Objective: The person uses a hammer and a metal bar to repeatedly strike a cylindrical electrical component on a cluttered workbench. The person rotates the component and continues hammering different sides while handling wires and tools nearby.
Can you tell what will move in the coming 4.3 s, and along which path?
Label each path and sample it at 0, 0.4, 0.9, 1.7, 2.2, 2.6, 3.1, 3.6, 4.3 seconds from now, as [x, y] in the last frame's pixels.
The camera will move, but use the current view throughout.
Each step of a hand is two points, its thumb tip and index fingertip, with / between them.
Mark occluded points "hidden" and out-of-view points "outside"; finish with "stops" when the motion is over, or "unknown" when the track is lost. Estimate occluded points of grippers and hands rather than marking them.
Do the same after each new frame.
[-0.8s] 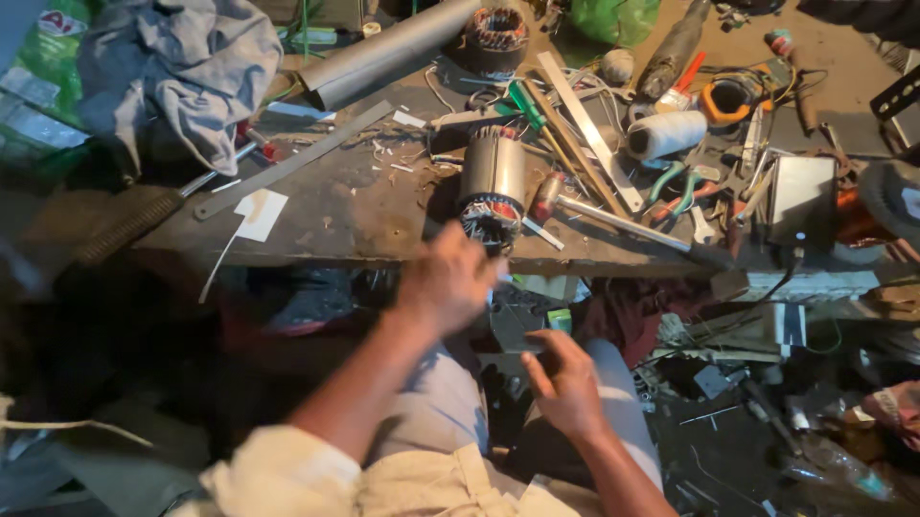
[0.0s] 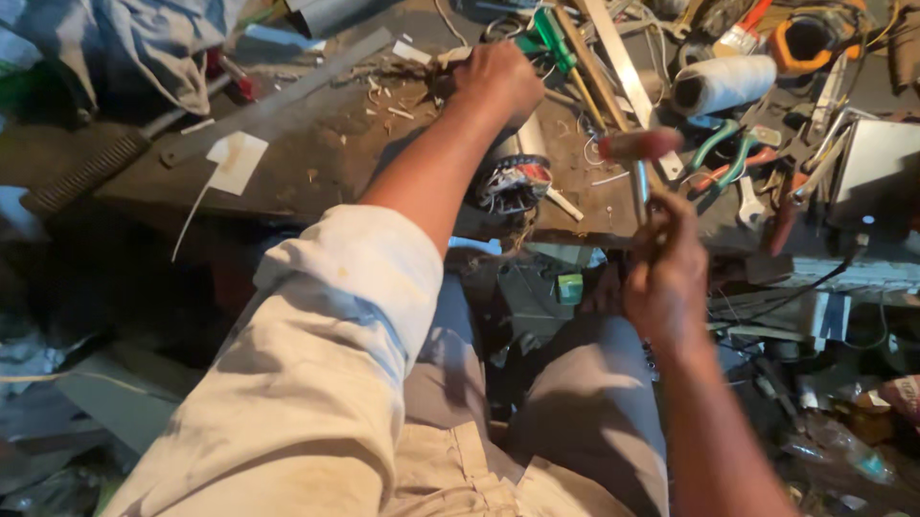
cylindrical motor stator with wire windings: [513, 148] [514, 144] [512, 146] [505, 145] [497, 142] [458, 158] [471, 130] [483, 121] [493, 135]
red-faced mallet with metal handle: [641, 201] [540, 258] [537, 260] [553, 266] [533, 246] [600, 265] [593, 252] [627, 251] [563, 231]
left hand: [533, 82]/[516, 66] [525, 76]/[513, 65] [522, 73]/[509, 59] [510, 72]/[496, 62] [510, 71]/[490, 73] [497, 90]/[459, 84] [476, 59]/[460, 67] [551, 194]/[553, 178] [525, 114]/[524, 115]
right hand: [635, 250]/[641, 199] [540, 279]/[552, 233] [534, 270]/[534, 218] [539, 273]/[545, 225] [536, 276]/[535, 222] [588, 287]/[602, 239] [577, 279]/[602, 233] [602, 274]/[636, 232] [552, 262]/[572, 207]

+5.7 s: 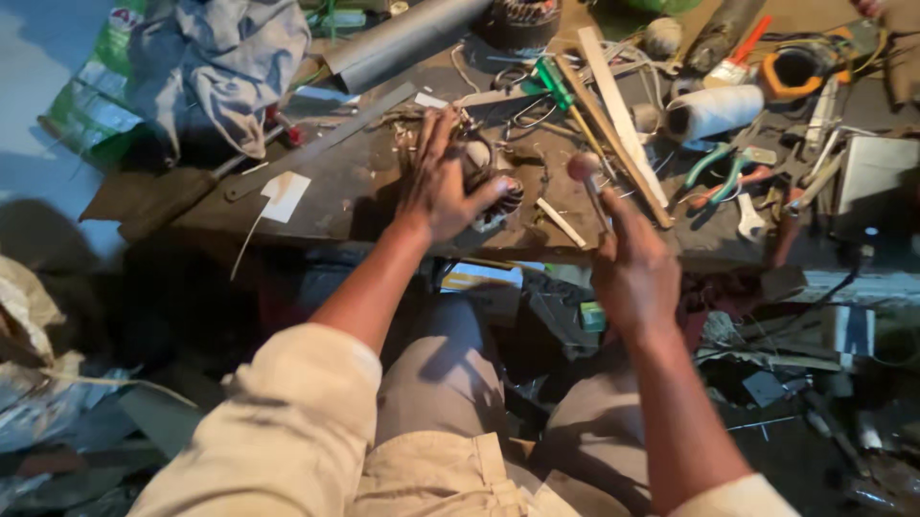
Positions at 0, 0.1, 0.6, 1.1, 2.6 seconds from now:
red-faced mallet with metal handle: [608, 223] [617, 197] [594, 194] stops
left hand: [505, 185]/[465, 130] [493, 200]/[450, 127] [467, 245]/[416, 168] [459, 241]/[430, 182] [467, 245]/[463, 198]
right hand: [604, 236]/[604, 189] [599, 214]/[602, 169] [552, 280]/[547, 256] [535, 360]/[539, 348] [577, 391]/[575, 389]

